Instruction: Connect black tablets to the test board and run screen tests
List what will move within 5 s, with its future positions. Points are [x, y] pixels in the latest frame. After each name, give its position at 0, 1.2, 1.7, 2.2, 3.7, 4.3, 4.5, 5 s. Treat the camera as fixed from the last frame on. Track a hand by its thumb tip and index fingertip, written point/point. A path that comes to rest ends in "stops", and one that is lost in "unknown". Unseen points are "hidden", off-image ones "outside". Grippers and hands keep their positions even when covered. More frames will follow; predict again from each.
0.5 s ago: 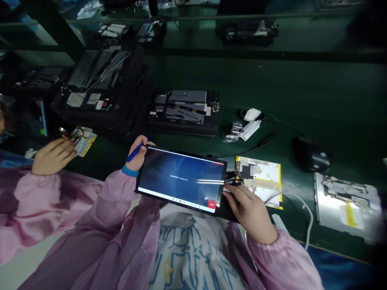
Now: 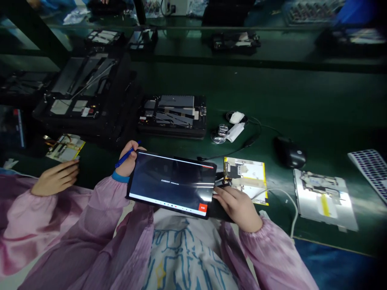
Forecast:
white cable: [291, 200] [295, 187] [289, 174] [284, 182] stops
black adapter cable: [248, 143] [248, 143] [251, 132] [255, 139] [246, 147] [247, 150] [248, 150] [253, 144]
right hand: [216, 195]/[211, 188] [243, 171]/[242, 158] [213, 151]/[209, 152] [246, 176]/[236, 172] [217, 190]/[215, 193] [216, 196]/[213, 193] [215, 196]/[214, 192] [237, 177]/[244, 161]

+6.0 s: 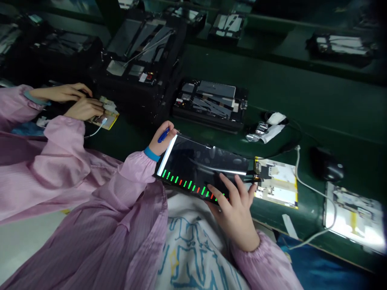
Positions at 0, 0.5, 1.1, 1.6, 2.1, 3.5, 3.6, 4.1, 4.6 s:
black tablet: [204, 172] [201, 171] [206, 162] [205, 164] [199, 163] stops
left hand: [176, 131]/[171, 133] [174, 130]/[170, 133] [174, 126]/[170, 129] [175, 124]/[171, 128] [173, 123]/[169, 129] [175, 122]/[171, 128] [176, 121]/[172, 128] [173, 121]/[169, 128] [173, 123]/[169, 129]
right hand: [210, 199]/[208, 188] [226, 191]/[235, 174] [274, 149]/[267, 149] [263, 150]/[259, 152] [265, 146]/[260, 149] [234, 195]/[258, 168] [231, 195]/[255, 168] [260, 173]/[287, 155] [271, 171]/[281, 155]

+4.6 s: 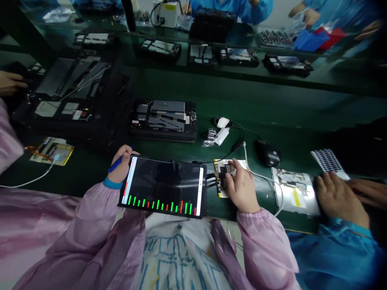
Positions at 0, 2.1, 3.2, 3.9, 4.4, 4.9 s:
black tablet: [162, 187] [165, 204] hidden [163, 186] [163, 187] [170, 203]
blue pen: [116, 164] [114, 171] hidden [114, 163] [119, 164] [74, 217]
left hand: [127, 154]/[129, 157] [120, 161]/[128, 163] unknown
right hand: [227, 175]/[231, 159] [220, 187]/[223, 187] [222, 178]/[224, 180] [225, 180]/[221, 179] [228, 182]/[225, 183] [218, 201]/[215, 202]

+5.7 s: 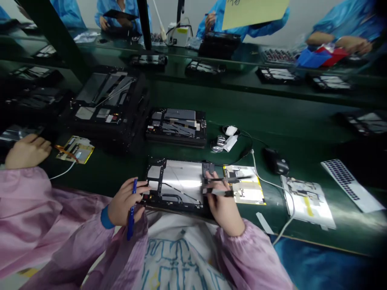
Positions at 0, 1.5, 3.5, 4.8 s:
black tablet: [180, 184] [193, 175] hidden [172, 80]
black tablet: [176, 124] [176, 124] [176, 124] [173, 195]
blue pen: [132, 209] [184, 187] [143, 164] [130, 190]
left hand: [146, 205]/[142, 204] [201, 187]/[194, 189] [153, 152]/[160, 154] [144, 178]/[142, 172]
right hand: [209, 191]/[203, 185] [213, 191]/[209, 191] unknown

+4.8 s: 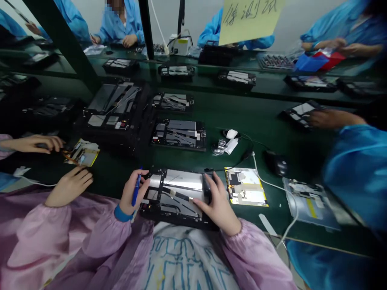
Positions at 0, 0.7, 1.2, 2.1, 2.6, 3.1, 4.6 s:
black tablet: [177, 196] [177, 192] [178, 187] [170, 169] [183, 202] [191, 198] [178, 189]
blue pen: [136, 190] [135, 186] [125, 200] hidden hidden [124, 194] [234, 180]
left hand: [149, 179]/[147, 174] [151, 176]/[146, 176] [144, 172]/[134, 177] unknown
right hand: [196, 195]/[205, 174] [196, 194]/[195, 185] [223, 209]/[203, 192] [240, 172]/[211, 170] [240, 167]/[222, 168] [232, 195]/[217, 189] [246, 175]/[242, 170]

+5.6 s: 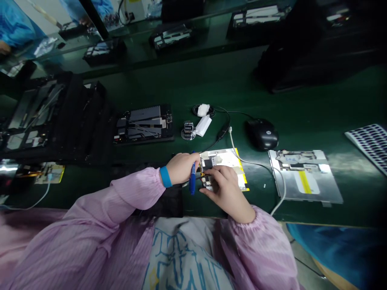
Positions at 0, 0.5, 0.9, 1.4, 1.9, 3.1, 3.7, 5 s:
black tablet: [148, 191] [148, 191] [148, 191] [148, 191] [148, 191] [148, 191] [148, 191] [138, 194]
blue pen: [193, 178] [195, 179] [195, 178] [197, 176] [197, 176] [189, 190] [190, 185] [144, 180]
left hand: [193, 170]/[195, 169] [194, 169]/[195, 169] [196, 169]/[197, 170] [198, 168]/[198, 167] [197, 167]/[198, 167] [200, 177]/[194, 178] [194, 173]/[193, 179] [157, 169]/[149, 170]
right hand: [200, 186]/[204, 173] [201, 186]/[204, 171] [200, 186]/[203, 170] [201, 186]/[203, 171] [202, 186]/[201, 171] [212, 178]/[210, 173] [212, 182]/[208, 173] [204, 182]/[199, 174]

